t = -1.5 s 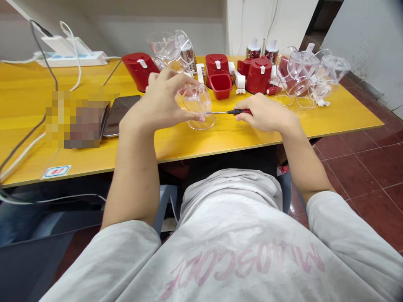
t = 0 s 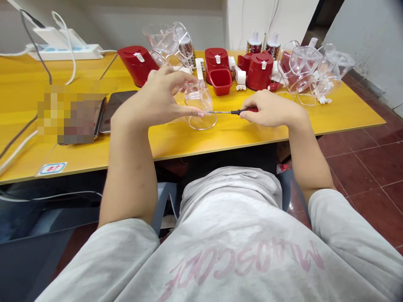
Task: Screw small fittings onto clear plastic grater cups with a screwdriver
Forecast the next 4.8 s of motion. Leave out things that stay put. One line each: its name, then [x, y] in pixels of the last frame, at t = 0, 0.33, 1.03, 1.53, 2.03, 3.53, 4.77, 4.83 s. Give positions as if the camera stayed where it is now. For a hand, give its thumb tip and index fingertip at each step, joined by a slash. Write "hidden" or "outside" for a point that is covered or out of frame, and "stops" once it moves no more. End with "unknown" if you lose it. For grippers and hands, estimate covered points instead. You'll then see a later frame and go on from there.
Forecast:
left hand: [208, 111]/[202, 86] [207, 112]/[205, 84] [209, 100]/[201, 89] [207, 99]/[202, 90] [211, 97]/[208, 83] [207, 96]/[204, 84] [210, 94]/[207, 84] [210, 94]/[207, 84]
right hand: [241, 116]/[247, 121] [244, 119]/[241, 114] [246, 115]/[238, 117] [230, 113]/[235, 116] [231, 111]/[237, 118] [242, 120]/[236, 114] [241, 118]/[233, 115] [242, 120]/[233, 114]

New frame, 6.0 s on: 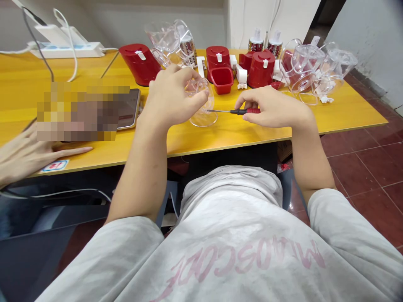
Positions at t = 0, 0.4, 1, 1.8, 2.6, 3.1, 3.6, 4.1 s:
red and black screwdriver: [237, 112] [237, 111] [237, 110] [237, 110] [238, 111] [240, 110] [248, 90] [247, 83]
left hand: [210, 94]/[210, 81] [211, 95]/[210, 83] [212, 95]/[210, 82] [212, 95]/[209, 81] [212, 94]/[209, 81] [213, 93]/[207, 85] [210, 96]/[207, 84] [200, 94]/[197, 83]
right hand: [240, 120]/[235, 114] [247, 122]/[236, 112] [253, 119]/[237, 111] [247, 122]/[235, 113] [247, 121]/[236, 112] [247, 120]/[238, 113] [250, 103]/[245, 93] [247, 91]/[243, 89]

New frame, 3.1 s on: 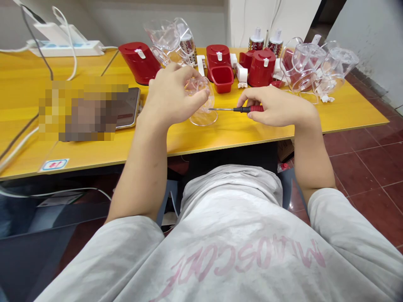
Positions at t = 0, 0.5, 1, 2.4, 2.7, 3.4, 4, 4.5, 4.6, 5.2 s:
red and black screwdriver: [240, 109] [248, 89] [247, 82] [234, 86] [219, 96] [222, 93] [220, 94] [218, 96] [219, 96] [230, 92]
left hand: [213, 92]/[207, 84] [210, 95]/[208, 83] [200, 93]/[197, 82] unknown
right hand: [247, 119]/[238, 112] [251, 102]/[246, 93] [248, 90]/[243, 88] [222, 95]/[232, 98] [197, 112]/[215, 111] [205, 109]/[218, 107] [204, 111]/[218, 100] [199, 116]/[209, 91] [198, 117]/[207, 85] [211, 116]/[217, 91]

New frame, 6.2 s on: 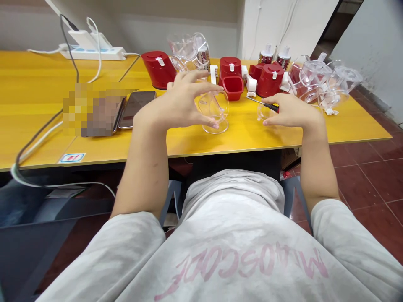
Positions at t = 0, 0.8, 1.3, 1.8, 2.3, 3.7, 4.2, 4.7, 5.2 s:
red and black screwdriver: [269, 106] [265, 105] [257, 78] [257, 72] [292, 71] [266, 95] outside [394, 77] [388, 94]
clear plastic grater cup: [213, 110] [215, 106] [226, 104] [226, 104] [226, 104] [251, 105] [346, 28] [356, 79] [361, 99]
small clear plastic fitting: [263, 113] [258, 111] [249, 79] [241, 83] [178, 90] [178, 108] stops
left hand: [225, 125]/[223, 93] [228, 119]/[224, 80] [257, 113]/[249, 68] [245, 90]/[245, 80] [178, 84]/[178, 84] [238, 115]/[240, 87] [238, 110]/[232, 79] [282, 128]/[286, 83] [339, 82]/[317, 66]
right hand: [264, 124]/[256, 106] [257, 120]/[257, 109] [247, 71]/[243, 78] [240, 75]/[239, 82] [265, 81]/[271, 84] [245, 129]/[247, 98] [350, 60]/[380, 16] unknown

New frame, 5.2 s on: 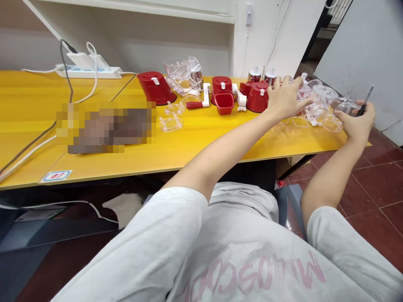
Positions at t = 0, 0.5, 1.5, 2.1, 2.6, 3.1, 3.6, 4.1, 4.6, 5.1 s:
red and black screwdriver: [363, 107] [358, 109] hidden [307, 106] [307, 110] [307, 112] [302, 114] [296, 116] [288, 118] [256, 127]
clear plastic grater cup: [296, 99] [278, 106] [203, 111] [208, 110] [206, 112] [206, 114] [206, 121] [205, 124] stops
left hand: [320, 97]/[300, 84] [288, 106]/[284, 84] [221, 113]/[203, 83] [214, 123]/[186, 73] [199, 129]/[195, 91] [199, 133]/[200, 104] [200, 132]/[202, 100] [204, 132]/[201, 103] [204, 133]/[202, 105] [201, 125]/[199, 101]

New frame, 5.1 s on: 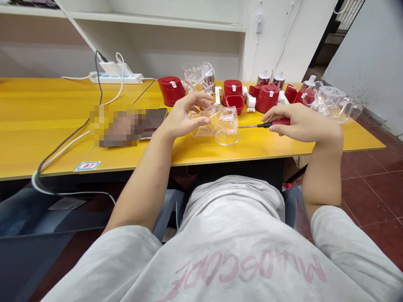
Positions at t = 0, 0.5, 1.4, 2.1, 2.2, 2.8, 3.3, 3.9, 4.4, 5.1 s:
left hand: [214, 123]/[213, 102] [216, 114]/[220, 107] [218, 124]/[218, 102] [221, 132]/[216, 105] stops
right hand: [265, 131]/[261, 126] [261, 133]/[257, 129] [261, 135]/[254, 131] [261, 135]/[259, 134] [260, 136]/[262, 138] [266, 126]/[264, 126] [263, 125]/[260, 125] [261, 126]/[259, 126] [261, 123]/[260, 127] [256, 124]/[257, 125]

